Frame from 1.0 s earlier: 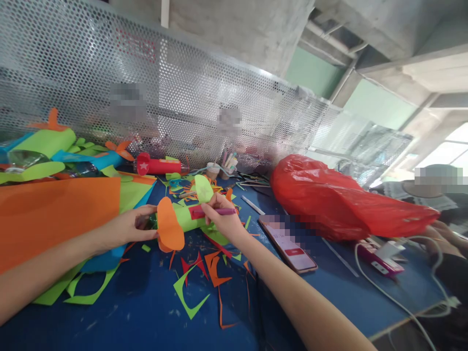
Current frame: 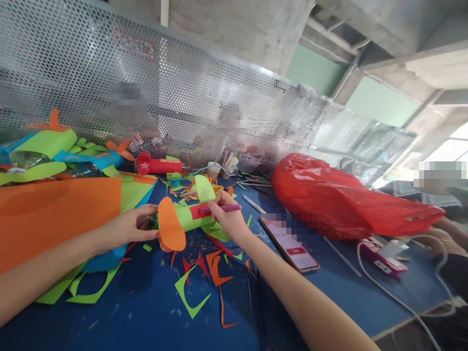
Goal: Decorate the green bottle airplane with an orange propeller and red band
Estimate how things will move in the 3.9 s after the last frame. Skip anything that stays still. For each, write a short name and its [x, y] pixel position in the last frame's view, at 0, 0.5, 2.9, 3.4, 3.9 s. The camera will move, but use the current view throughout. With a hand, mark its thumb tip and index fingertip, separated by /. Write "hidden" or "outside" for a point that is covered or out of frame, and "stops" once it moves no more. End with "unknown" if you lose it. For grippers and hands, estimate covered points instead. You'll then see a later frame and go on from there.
purple marker: [222, 208] [233, 205] [237, 202] stops
right hand: [209, 203]/[217, 207] [218, 196]/[225, 203] [224, 197]/[230, 202] [221, 200]/[229, 204] [227, 197]/[233, 201]

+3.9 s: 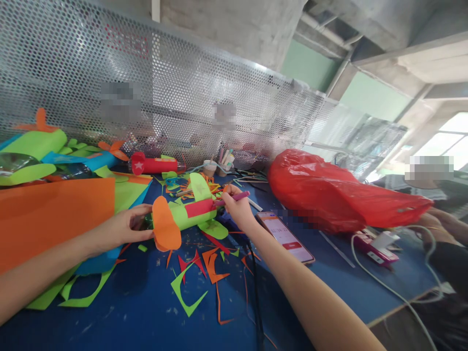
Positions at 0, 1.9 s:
purple marker: [233, 198] [216, 207]
right hand: [223, 195]/[228, 198] [201, 203]/[210, 209]

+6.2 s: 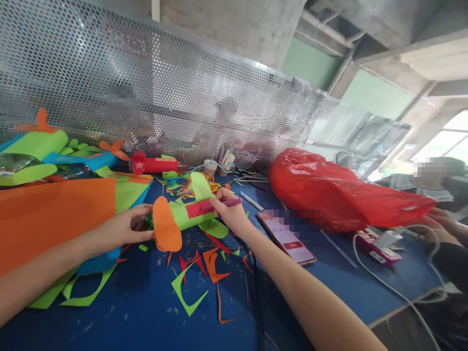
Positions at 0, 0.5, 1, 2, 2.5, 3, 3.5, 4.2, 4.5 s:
purple marker: [224, 204] [225, 205] [239, 195] [232, 204] [213, 223] [205, 229] [197, 237] stops
left hand: [158, 229]/[166, 214] [158, 229]/[166, 215] [151, 220]/[153, 192] unknown
right hand: [211, 199]/[218, 203] [210, 199]/[218, 203] [228, 183]/[231, 193] [213, 191]/[220, 202] [194, 208]/[208, 221] [187, 223]/[201, 232] [183, 228]/[197, 231] [182, 227]/[193, 231] [180, 228]/[189, 233]

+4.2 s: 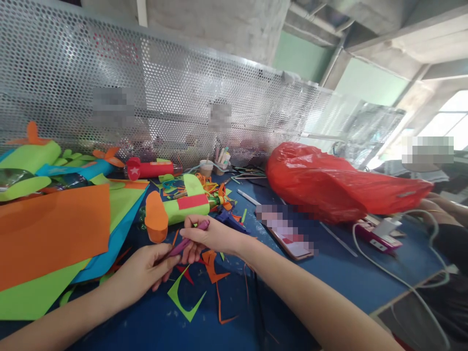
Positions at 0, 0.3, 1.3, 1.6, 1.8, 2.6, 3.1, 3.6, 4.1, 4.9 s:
purple marker: [187, 240] [188, 238] [237, 195] stops
white marker with blue end: [249, 198] [249, 198] [249, 198] [249, 198] [247, 191] [184, 236] [189, 235] [187, 235] [193, 235] [180, 242]
left hand: [183, 255]/[176, 271] [171, 245]/[176, 252] [188, 258]/[189, 260] [187, 255]/[188, 261] [188, 257]/[188, 265] [184, 248]/[187, 252] [187, 244]/[190, 253] [185, 243]/[181, 260] [186, 247]/[183, 263] [185, 247]/[180, 262]
right hand: [176, 229]/[189, 233] [174, 231]/[184, 235] [239, 194]/[234, 193] [246, 198]/[250, 194] [249, 193]/[250, 190] [173, 235]/[188, 233] [171, 238]/[188, 237] [172, 235]/[190, 234] [173, 245]/[190, 237] [173, 236]/[191, 235]

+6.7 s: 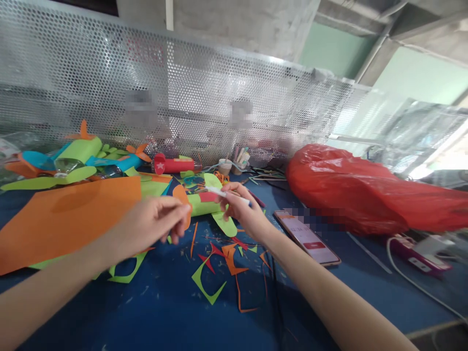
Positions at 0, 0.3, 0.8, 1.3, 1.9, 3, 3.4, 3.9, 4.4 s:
white marker with blue end: [229, 196] [201, 213] [173, 233] [144, 196] [148, 198] [234, 191] [231, 199] [228, 200] [226, 202]
left hand: [193, 210]/[183, 228] [209, 221]/[215, 224] [181, 232]/[180, 239] [157, 197]/[156, 200] [154, 197]/[157, 201] [172, 219]/[175, 193] [175, 222]/[176, 201] stops
right hand: [226, 194]/[225, 194] [201, 231]/[198, 209] [267, 216]/[258, 222] [304, 218]/[298, 226] [305, 213]/[300, 221] [222, 185]/[226, 190] [221, 191]/[230, 196] [219, 193]/[226, 198] [215, 196]/[223, 200]

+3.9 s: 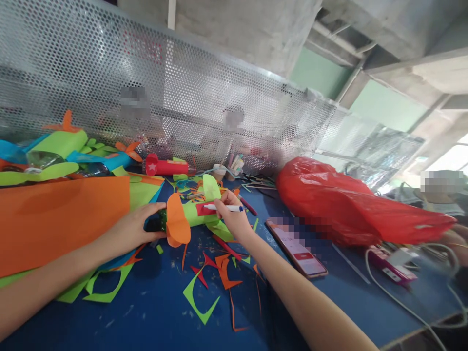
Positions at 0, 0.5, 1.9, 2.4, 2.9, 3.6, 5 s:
white marker with blue end: [224, 208] [221, 210] [238, 200] [232, 206] [228, 208] [234, 205] [236, 203]
right hand: [215, 200]/[222, 206] [211, 203]/[219, 208] [228, 193]/[233, 198] [224, 200]/[230, 205] [219, 203]/[226, 206] [227, 201]/[232, 204] [228, 199]/[236, 202]

